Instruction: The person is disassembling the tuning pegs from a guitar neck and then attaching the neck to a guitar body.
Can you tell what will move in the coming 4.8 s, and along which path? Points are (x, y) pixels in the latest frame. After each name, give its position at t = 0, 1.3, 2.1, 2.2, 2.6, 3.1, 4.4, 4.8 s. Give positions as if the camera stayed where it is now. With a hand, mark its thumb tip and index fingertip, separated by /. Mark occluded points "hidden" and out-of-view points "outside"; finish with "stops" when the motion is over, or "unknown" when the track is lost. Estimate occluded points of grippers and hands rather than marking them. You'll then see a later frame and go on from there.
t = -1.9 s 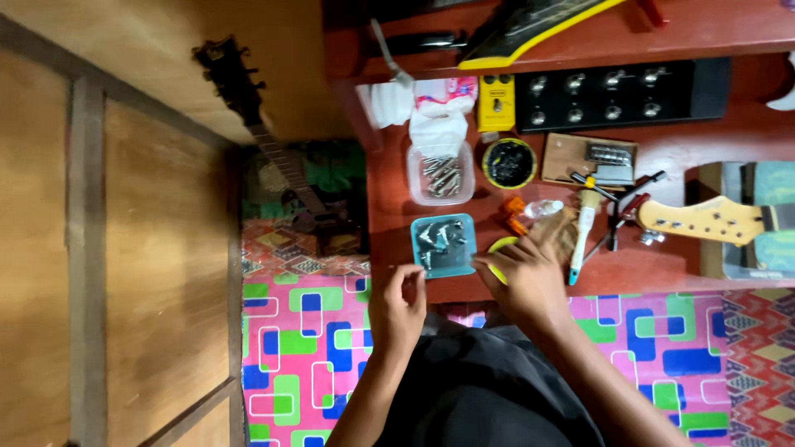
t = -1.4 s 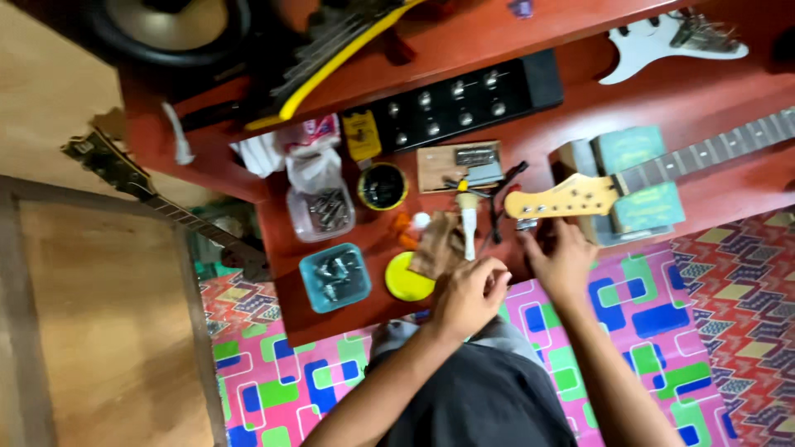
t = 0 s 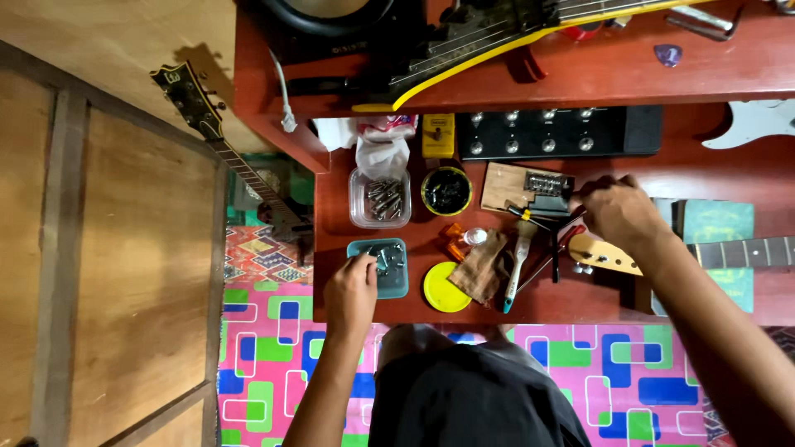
black Y-shaped socket wrench: (554, 227) (630, 251) (650, 243) (624, 233) (619, 227) (602, 248) (565, 321) (579, 326)
left hand: (371, 266)/(374, 265) (642, 180)/(662, 230) (652, 238)/(646, 284) (697, 283)/(674, 307) (694, 254)/(652, 212) (615, 219)/(616, 197) (582, 270)/(580, 271) (603, 265)/(600, 277)
right hand: (592, 209)/(573, 208) (695, 274)/(676, 255) (686, 207)/(672, 230) (651, 191)/(644, 222) (640, 191)/(641, 222) (640, 273)/(635, 245) (604, 271)/(610, 260) (604, 277)/(601, 255)

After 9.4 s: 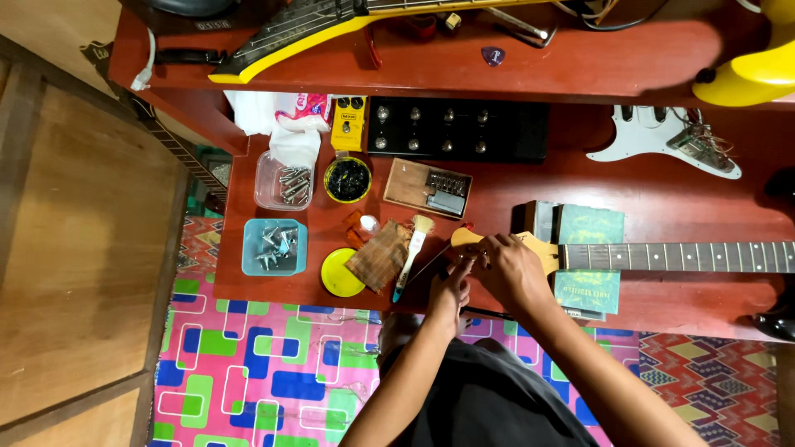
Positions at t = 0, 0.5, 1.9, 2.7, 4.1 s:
black Y-shaped socket wrench: (467, 309) (464, 313) (453, 314) (247, 344) (228, 330)
chrome tuning peg: (468, 256) (467, 258) (506, 283) (310, 324) (329, 279)
left hand: (471, 260)/(473, 266) (470, 268)/(472, 273) (502, 289)/(501, 278) (296, 327)/(296, 322) (272, 314)/(277, 322)
right hand: (480, 260)/(481, 259) (480, 260)/(480, 259) (507, 293)/(511, 289) (314, 335)/(317, 323) (319, 279)/(322, 270)

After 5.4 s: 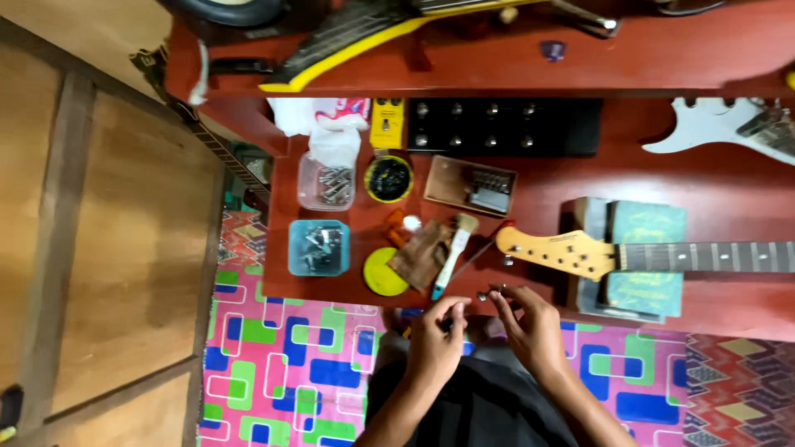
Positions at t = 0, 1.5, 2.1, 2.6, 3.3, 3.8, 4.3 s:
black Y-shaped socket wrench: (442, 325) (528, 273) (534, 241) (536, 240) (560, 229) (548, 235) (527, 246)
left hand: (461, 304)/(470, 303) (510, 253)/(501, 274) (491, 181)/(497, 222) (506, 187)/(497, 224) (581, 275)/(560, 295) (591, 282)/(602, 270) (516, 183)/(547, 160)
right hand: (493, 298)/(492, 291) (519, 305)/(518, 308) (569, 263)/(556, 248) (570, 265)/(559, 247) (571, 174)/(565, 174) (614, 264)/(579, 295) (552, 274)/(538, 257)

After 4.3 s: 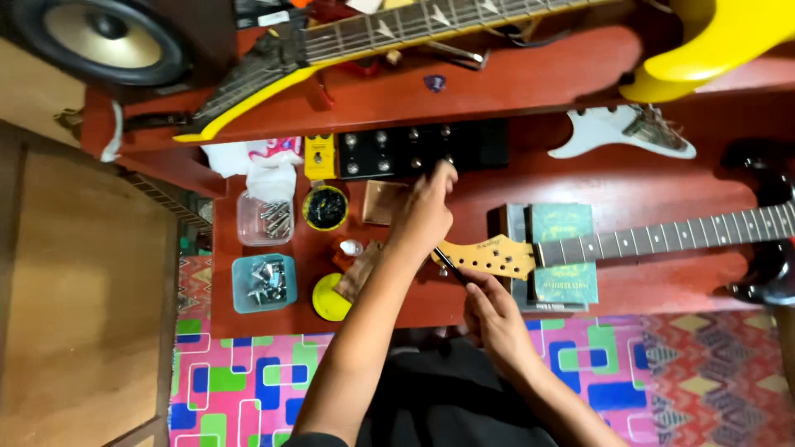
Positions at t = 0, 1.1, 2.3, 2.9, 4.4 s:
black Y-shaped socket wrench: (446, 262) (458, 247) (441, 269) (399, 226) (417, 224)
left hand: (428, 206)/(451, 183) (410, 170)/(443, 190) (451, 287)/(454, 301) (405, 252)/(412, 260) (423, 260)/(426, 266)
right hand: (471, 285)/(459, 271) (491, 273)/(481, 254) (411, 239)/(425, 250) (436, 237)/(451, 246) (438, 270)/(445, 262)

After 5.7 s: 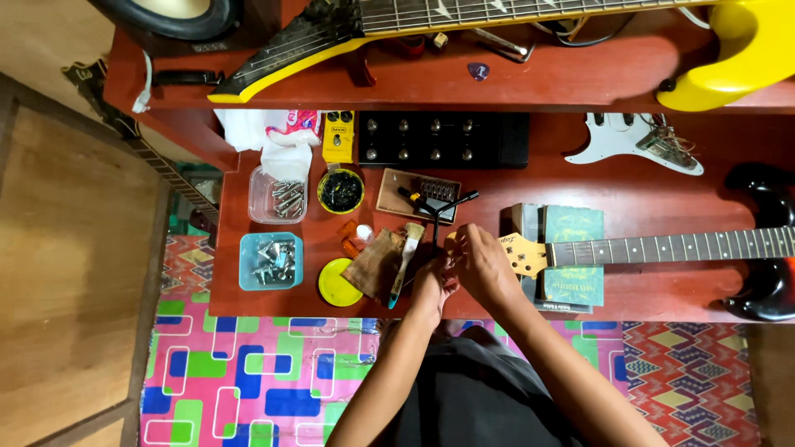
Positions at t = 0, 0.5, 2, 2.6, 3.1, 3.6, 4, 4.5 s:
right hand: (474, 241)/(472, 248) (461, 255)/(467, 241) (457, 264)/(466, 237) (447, 258)/(467, 259) (458, 262)/(466, 252) (456, 263)/(462, 254) (456, 260)/(459, 253) (465, 266)/(460, 243)

